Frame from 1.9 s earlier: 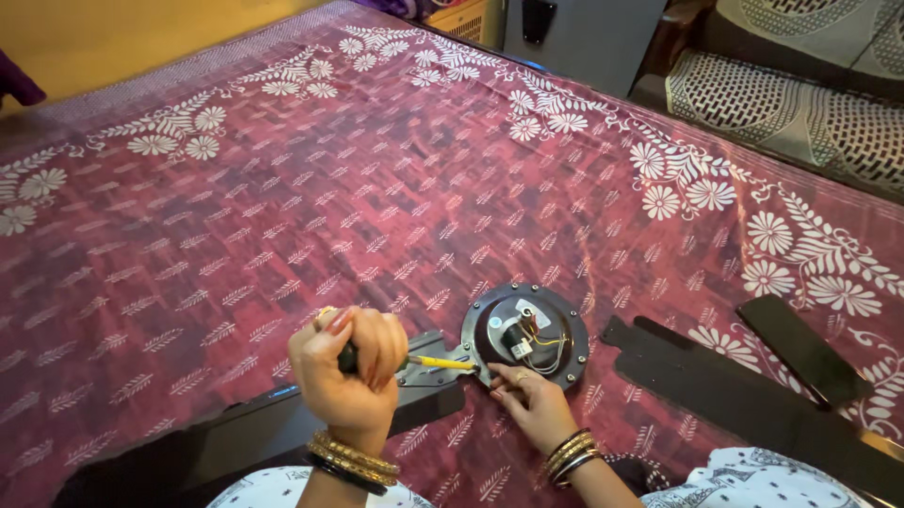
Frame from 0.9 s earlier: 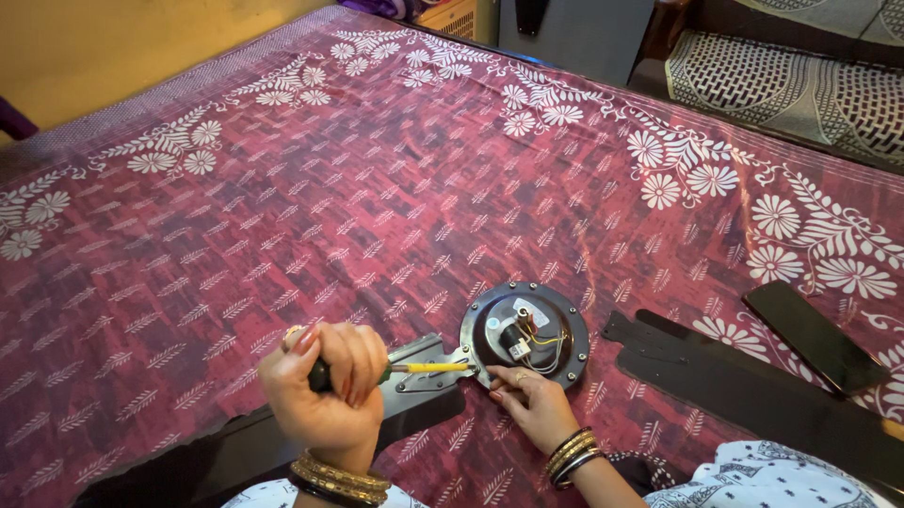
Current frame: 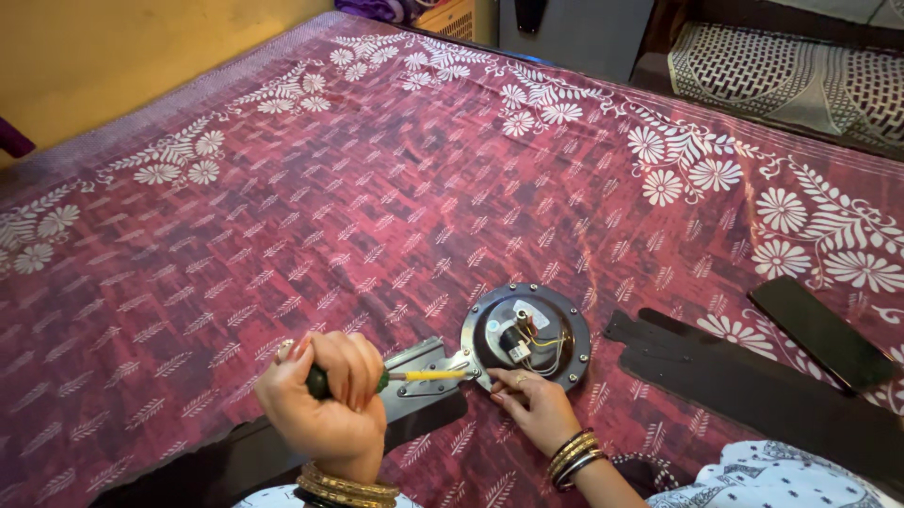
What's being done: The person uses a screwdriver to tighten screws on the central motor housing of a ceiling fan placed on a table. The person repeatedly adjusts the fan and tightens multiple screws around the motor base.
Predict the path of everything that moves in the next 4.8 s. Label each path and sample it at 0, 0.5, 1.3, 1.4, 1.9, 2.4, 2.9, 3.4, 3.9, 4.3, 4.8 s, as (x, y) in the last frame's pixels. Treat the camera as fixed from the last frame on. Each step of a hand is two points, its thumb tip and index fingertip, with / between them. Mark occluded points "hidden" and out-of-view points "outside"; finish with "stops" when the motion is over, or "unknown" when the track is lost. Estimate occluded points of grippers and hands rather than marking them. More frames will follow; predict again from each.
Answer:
screwdriver with green handle and yellow shaft: (388, 377) (419, 368) (417, 359) (402, 361) (379, 364) (371, 363) (367, 359) (365, 360) (384, 356) (401, 356) (423, 352)
left hand: (299, 347)/(328, 394) (333, 331)/(360, 378) (341, 314)/(365, 367) (327, 324)/(351, 376) (285, 338)/(315, 390) (265, 334)/(302, 393) (248, 340)/(287, 388) (245, 333)/(286, 384) (278, 329)/(315, 377) (327, 314)/(348, 368) (380, 291)/(376, 341)
right hand: (501, 396)/(490, 370) (500, 397)/(490, 372) (502, 391)/(495, 367) (501, 389)/(495, 368) (489, 402)/(486, 366) (487, 402)/(481, 368) (485, 401)/(478, 367) (486, 402)/(478, 369) (484, 408)/(478, 371) (487, 414)/(483, 373) (492, 414)/(484, 370)

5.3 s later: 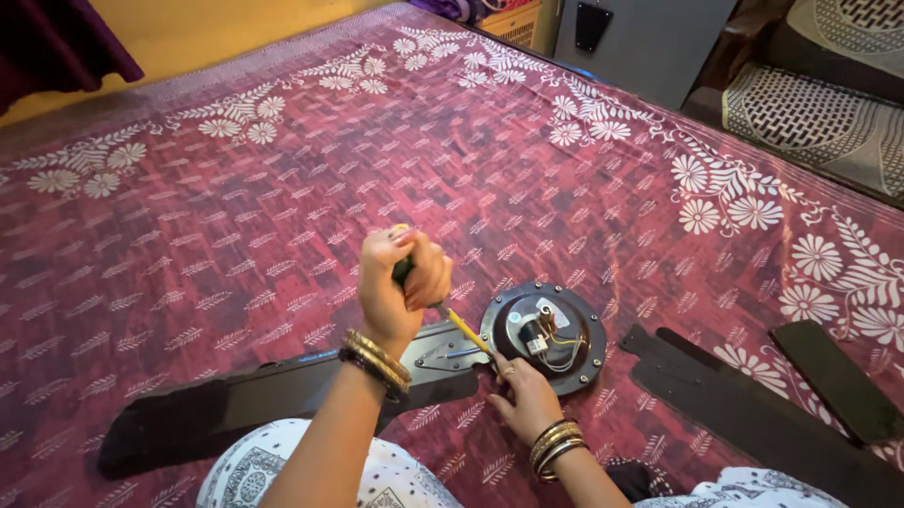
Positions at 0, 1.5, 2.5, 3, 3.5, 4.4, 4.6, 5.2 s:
screwdriver with green handle and yellow shaft: (444, 308) (414, 317) (409, 306) (414, 304) (420, 299) (422, 301) (422, 302) (470, 295)
left hand: (403, 238)/(403, 287) (304, 270)/(374, 322) (295, 263)/(371, 301) (305, 255)/(377, 297) (313, 251)/(385, 293) (313, 249)/(382, 288) (312, 250)/(382, 290) (391, 237)/(462, 273)
right hand: (490, 401)/(494, 353) (497, 386)/(495, 351) stops

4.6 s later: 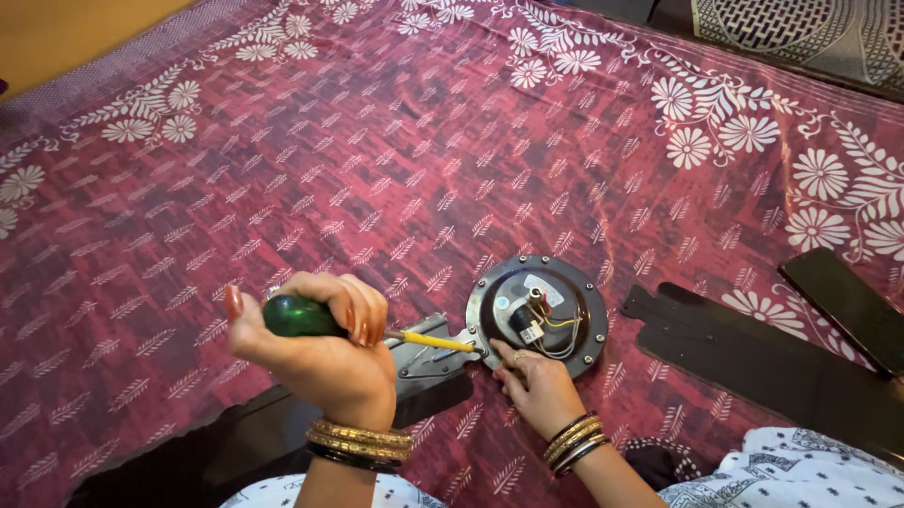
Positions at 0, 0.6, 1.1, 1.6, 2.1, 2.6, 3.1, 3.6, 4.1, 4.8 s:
screwdriver with green handle and yellow shaft: (386, 333) (446, 317) (484, 321) (444, 329) (460, 317) (477, 283) (473, 327) (422, 323) (420, 325) (425, 333)
left hand: (221, 298)/(332, 328) (326, 261)/(431, 289) (413, 234)/(475, 302) (405, 230)/(413, 308) (468, 238)/(474, 311) (511, 238)/(527, 242) (517, 322)/(497, 290) (414, 298)/(424, 275) (408, 303)/(419, 280) (414, 313)/(424, 286)
right hand: (504, 374)/(493, 343) (502, 376)/(494, 351) (498, 378)/(494, 357) (495, 340)/(488, 304) (467, 343)/(465, 332) (480, 327)/(483, 317) (508, 355)/(507, 325) (512, 372)/(502, 348) stops

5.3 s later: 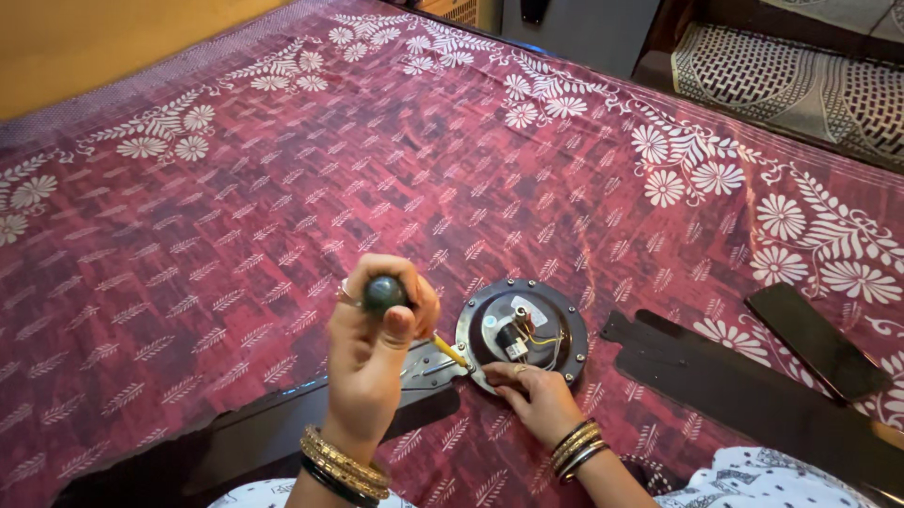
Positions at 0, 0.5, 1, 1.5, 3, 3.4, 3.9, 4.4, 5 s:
screwdriver with green handle and yellow shaft: (422, 329) (428, 330) (424, 326) (429, 326) (423, 347) (448, 362) (390, 350) (384, 366) (379, 359)
left hand: (407, 311)/(413, 295) (412, 307)/(419, 295) (408, 306)/(415, 294) (404, 307)/(412, 295) (400, 331)/(407, 356) (411, 369)/(421, 375) (306, 336)/(332, 316) (267, 337)/(322, 368) (231, 308)/(310, 365)

